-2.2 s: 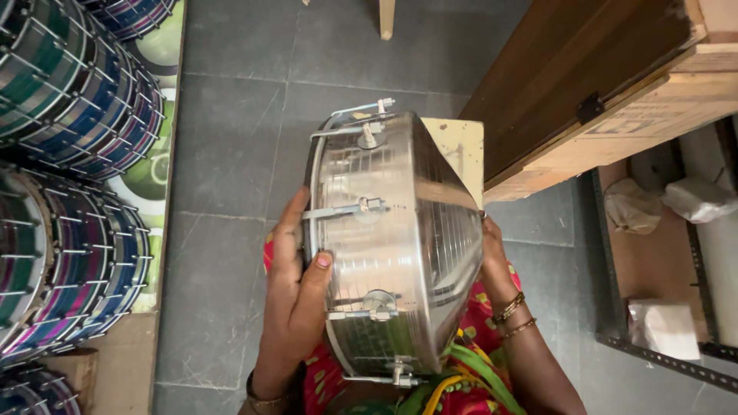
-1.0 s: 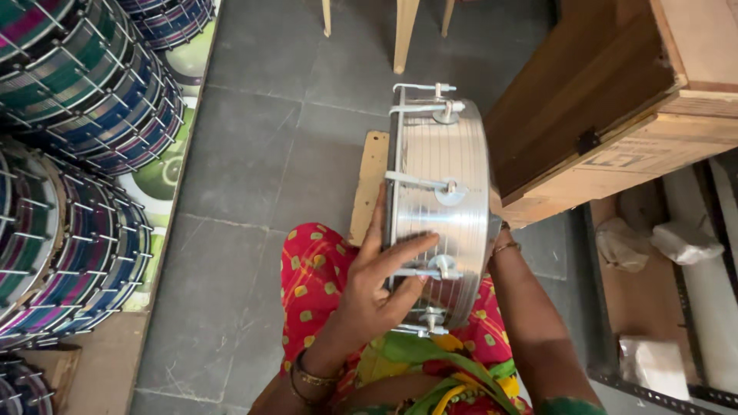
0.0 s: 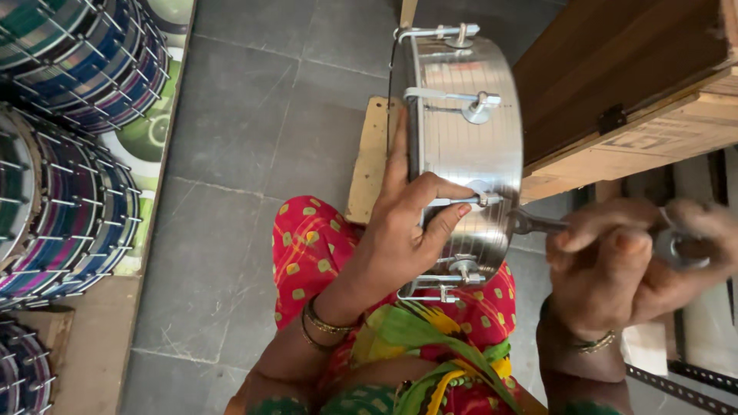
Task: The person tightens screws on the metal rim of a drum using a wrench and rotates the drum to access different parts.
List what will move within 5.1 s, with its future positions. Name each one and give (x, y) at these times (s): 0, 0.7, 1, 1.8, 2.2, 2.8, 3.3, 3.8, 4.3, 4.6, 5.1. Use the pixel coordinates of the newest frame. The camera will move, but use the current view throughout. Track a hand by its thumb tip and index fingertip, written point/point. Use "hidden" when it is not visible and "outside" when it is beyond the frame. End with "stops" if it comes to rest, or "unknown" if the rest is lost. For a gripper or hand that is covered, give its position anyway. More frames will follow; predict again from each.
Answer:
silver metal drum: (458, 161) (470, 151) (471, 149) (479, 166) (479, 163) (480, 156) (479, 140) (469, 147) stops
steel wrench: (605, 236) (587, 330) (547, 307) (581, 266) hidden hidden hidden hidden hidden hidden hidden
left hand: (463, 210)/(462, 192) (478, 180)/(473, 171) (487, 180)/(481, 168) (489, 200)/(491, 188) (486, 190)/(482, 180) (485, 185)/(480, 176) (475, 170)/(475, 157) (473, 176)/(470, 164) (466, 172)/(463, 159) (469, 178)/(467, 166) (468, 177)/(465, 166)
right hand: (642, 234)/(682, 200) (614, 352)/(650, 341) (569, 333)/(598, 333) (578, 248)/(593, 235) (539, 319)/(554, 306) (510, 325)/(520, 314) (511, 324)/(518, 313) (505, 318)/(508, 308) (509, 326)/(509, 315) (518, 327)/(513, 317) (557, 327)/(551, 318)

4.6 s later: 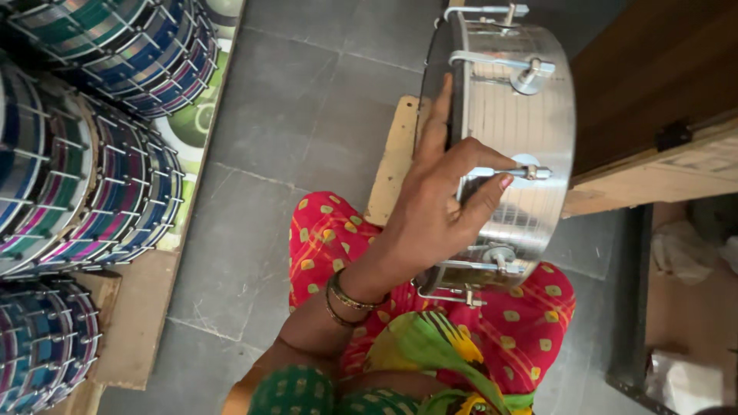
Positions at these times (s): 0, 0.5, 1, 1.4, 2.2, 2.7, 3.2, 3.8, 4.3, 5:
silver metal drum: (503, 150) (503, 151) (508, 147) (505, 148) (506, 160) (504, 162) (509, 154) (513, 166) (511, 161) (510, 160)
steel wrench: hidden hidden (617, 335) (557, 325) (638, 302) (671, 322) (608, 290) (622, 211) (605, 300) (606, 303)
left hand: (504, 183)/(502, 169) (502, 181)/(501, 169) (506, 187)/(505, 175) (510, 185)/(506, 173) (508, 199)/(505, 187) (506, 209)/(504, 194) (504, 223)/(502, 205) (515, 259)/(512, 242) (506, 250)/(507, 236) (510, 255)/(510, 238)
right hand: (541, 344)/(537, 334) (584, 350)/(579, 340) (656, 377)/(647, 366) (557, 348)/(546, 338) (652, 280)/(654, 277) outside/(698, 339) (611, 325)/(628, 314) (647, 212)/(629, 205) (583, 263)/(562, 259) (622, 245)/(628, 232)

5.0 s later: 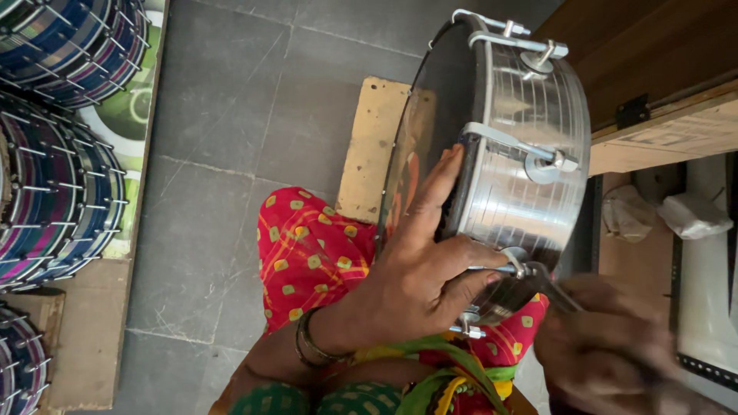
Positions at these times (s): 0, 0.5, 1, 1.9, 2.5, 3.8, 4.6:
silver metal drum: (490, 173) (485, 175) (482, 174) (487, 180) (488, 175) (489, 184) (496, 209)
steel wrench: (594, 326) (614, 226) (584, 317) (626, 269) (617, 337) (636, 290) (592, 279)
left hand: (494, 279)/(493, 261) (493, 267)/(493, 249) (492, 272)/(491, 252) (503, 288)/(498, 270) (493, 281)/(491, 265) (498, 283)/(497, 267) (506, 251)/(496, 183)
right hand: (609, 265)/(615, 250) (645, 224)/(656, 202) (644, 312)/(643, 297) (633, 252)/(654, 220) (644, 354)/(605, 325) (648, 274)/(714, 241) (588, 264)/(634, 225)

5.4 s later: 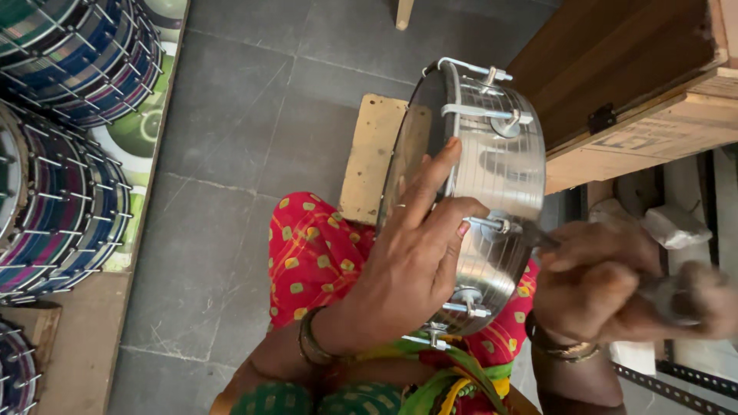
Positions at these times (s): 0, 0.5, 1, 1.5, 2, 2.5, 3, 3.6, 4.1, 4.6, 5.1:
silver metal drum: (467, 202) (464, 191) (463, 187) (465, 182) (464, 185) (464, 182) (466, 186) (470, 185) stops
steel wrench: (609, 274) (599, 200) (589, 279) (594, 173) (589, 189) (591, 274) (586, 162) (588, 180) (598, 282) (592, 175) (607, 244)
left hand: (457, 231)/(476, 211) (452, 234)/(466, 209) (452, 232)/(458, 214) (447, 227)/(455, 200) (454, 238)/(463, 208) (451, 231)/(461, 202) (458, 230)/(468, 197) (461, 231)/(471, 201) (454, 229)/(464, 199) (452, 228)/(462, 197) (455, 232)/(469, 198)
right hand: (621, 273)/(691, 276) (590, 174)/(624, 127) (592, 278)/(586, 249) (587, 167)/(600, 140) (582, 172)/(600, 134) (584, 231)/(620, 188) (565, 142)/(569, 100) (587, 157)/(615, 115) (601, 287)/(676, 275) (600, 171)/(617, 133) (603, 220)/(617, 185)

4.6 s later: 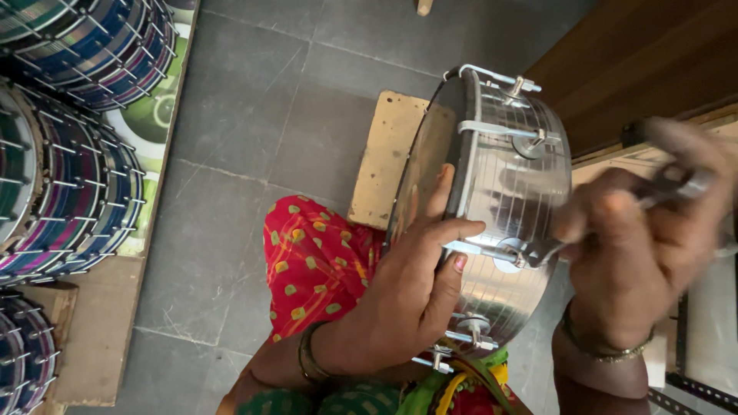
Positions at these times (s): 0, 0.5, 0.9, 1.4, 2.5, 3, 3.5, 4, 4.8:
silver metal drum: (481, 213) (485, 210) (481, 212) (488, 210) (487, 221) (486, 220) (486, 209) (484, 196) (484, 232)
steel wrench: (619, 211) (632, 292) (633, 233) (637, 299) (632, 248) (626, 335) (588, 323) (621, 271) (661, 251)
left hand: (460, 262)/(473, 227) (463, 265)/(481, 229) (468, 275)/(486, 240) (466, 269)/(484, 232) (467, 270)/(488, 236) (457, 264)/(474, 232) (451, 258)/(466, 223) (464, 260)/(481, 232) (458, 264)/(480, 234)
right hand: (629, 209)/(652, 166) (629, 264)/(649, 227) (655, 206)/(652, 182) (639, 300)/(637, 282) (624, 231)/(682, 179) (611, 309)/(612, 286) (581, 344)/(583, 300) (660, 300)/(596, 272) (674, 253)/(702, 214)

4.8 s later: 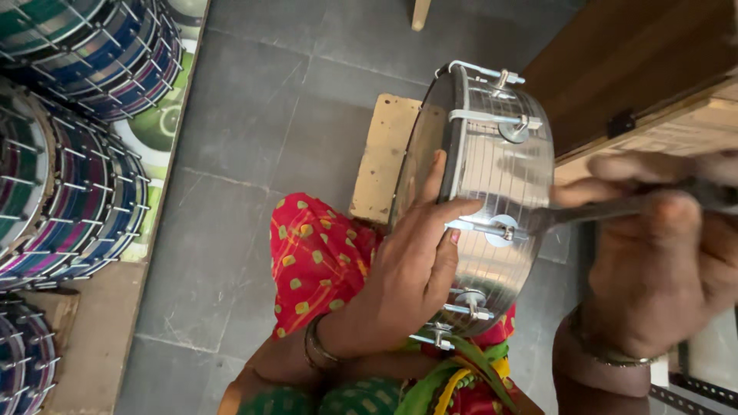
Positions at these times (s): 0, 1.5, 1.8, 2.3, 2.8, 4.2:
silver metal drum: (475, 202) (470, 198) (475, 204) (477, 197) (478, 197) (467, 242)
steel wrench: (632, 206) (545, 291) (601, 240) (622, 279) (567, 288) (696, 404)
left hand: (452, 234)/(472, 204) (457, 230)/(476, 197) (458, 242)/(489, 211) (453, 229)/(480, 195) (458, 234)/(488, 192) (477, 218)/(490, 188)
right hand: (643, 206)/(665, 171) (589, 254)/(617, 232) (609, 245)/(641, 222) (650, 310)/(653, 260) (561, 295)/(545, 254) (619, 363)/(626, 344)

